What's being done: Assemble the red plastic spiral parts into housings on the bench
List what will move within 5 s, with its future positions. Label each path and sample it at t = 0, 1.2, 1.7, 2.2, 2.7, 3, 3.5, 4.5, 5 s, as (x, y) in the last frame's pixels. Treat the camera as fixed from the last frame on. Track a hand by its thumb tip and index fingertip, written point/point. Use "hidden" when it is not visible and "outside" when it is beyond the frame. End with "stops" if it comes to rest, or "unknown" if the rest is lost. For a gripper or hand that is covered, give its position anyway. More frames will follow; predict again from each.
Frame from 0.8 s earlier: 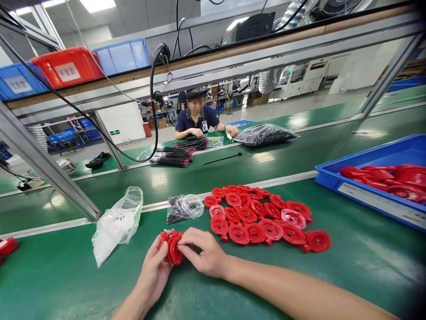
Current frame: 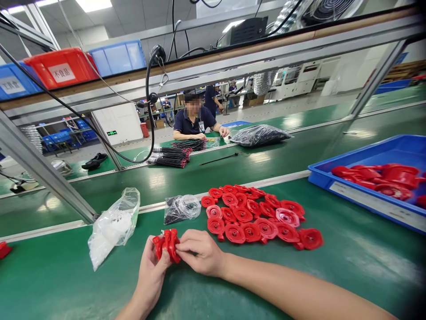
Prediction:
red plastic spiral cover: (160, 246) (187, 295) (161, 269) (159, 258) (161, 257) (156, 254) (157, 254) (164, 264) (164, 264)
red plastic spiral cover: (173, 246) (201, 295) (167, 290) (171, 290) stops
left hand: (167, 248)/(166, 242) (206, 292)/(202, 290) (172, 258)/(175, 265) (164, 248)/(170, 254) (168, 247)/(169, 256) (171, 244)/(169, 254) (172, 244)/(170, 255) (160, 235)/(170, 237) (157, 237)/(169, 236)
right hand: (178, 251)/(175, 254) (211, 237)/(210, 228) (194, 239)/(198, 242) (184, 250)/(185, 250) (178, 240)/(177, 243) (176, 244)/(173, 246) (174, 245)/(168, 248) (169, 263)/(168, 268) (167, 265)/(168, 271)

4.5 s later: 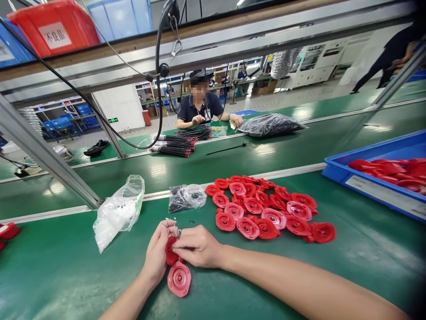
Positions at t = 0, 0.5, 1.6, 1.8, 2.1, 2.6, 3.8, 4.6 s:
red plastic spiral cover: (171, 252) (171, 251) (206, 206) (206, 205) (207, 206) stops
red plastic spiral cover: (179, 279) (179, 279) (179, 279) (179, 279) (179, 279) (179, 279) (179, 279) (177, 238)
left hand: (165, 223)/(175, 225) (163, 224)/(174, 224) (171, 230)/(171, 236) (171, 231)/(172, 237) (173, 233)/(173, 239) (176, 229)/(173, 238) (177, 230)/(174, 240) (177, 232)/(170, 240)
right hand: (174, 249)/(173, 254) (173, 252)/(173, 257) (197, 222)/(200, 223) (195, 222)/(198, 223) (193, 223)/(196, 225) (181, 227)/(182, 230) (177, 235)/(174, 238) (182, 225)/(183, 229)

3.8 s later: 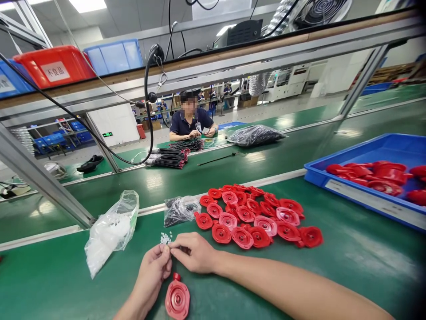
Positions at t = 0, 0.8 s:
red plastic spiral cover: (177, 300) (172, 253)
right hand: (173, 251)/(170, 254) (177, 240)/(179, 244)

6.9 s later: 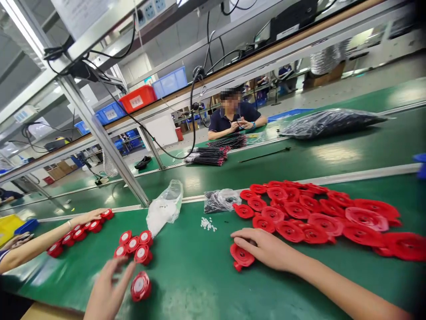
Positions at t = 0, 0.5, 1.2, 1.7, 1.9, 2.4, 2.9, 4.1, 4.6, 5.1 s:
red plastic spiral cover: (242, 254) (235, 251) (234, 228) (242, 219) (241, 222) (228, 223) (219, 246) (217, 242) (291, 163) hidden
red housing with white disc: (140, 286) (207, 274) (211, 257) (213, 245) (214, 240) (214, 242) (212, 246) (212, 242) (287, 168) hidden
left hand: (135, 267)/(133, 260) (216, 288)/(223, 270) unknown
right hand: (233, 239)/(230, 239) (242, 268)/(221, 235) (233, 233)/(228, 228) (240, 221)/(236, 219) (238, 223)/(235, 222) (236, 235)/(226, 217) (235, 262)/(218, 238) (221, 250)/(214, 229) (313, 161)/(301, 170) outside

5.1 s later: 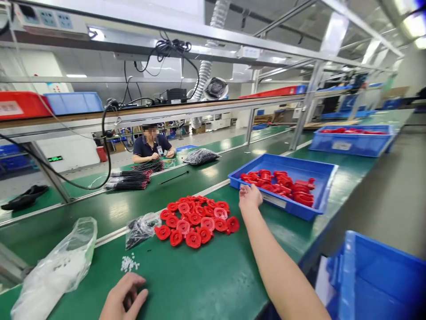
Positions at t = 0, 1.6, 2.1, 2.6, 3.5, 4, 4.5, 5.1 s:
red plastic spiral cover: (176, 237) (173, 256) (170, 259) (159, 272) (156, 253) (156, 256) (149, 255) (140, 295)
red housing with white disc: hidden hidden hidden (144, 308) (127, 293) (129, 295) (130, 291) (132, 301)
right hand: (248, 177)/(245, 179) (172, 279)/(170, 251) (172, 285)/(173, 251) (163, 297)/(158, 266) (153, 251)/(151, 253) (152, 255)/(151, 254) (154, 253)/(150, 246) (151, 312)/(136, 283)

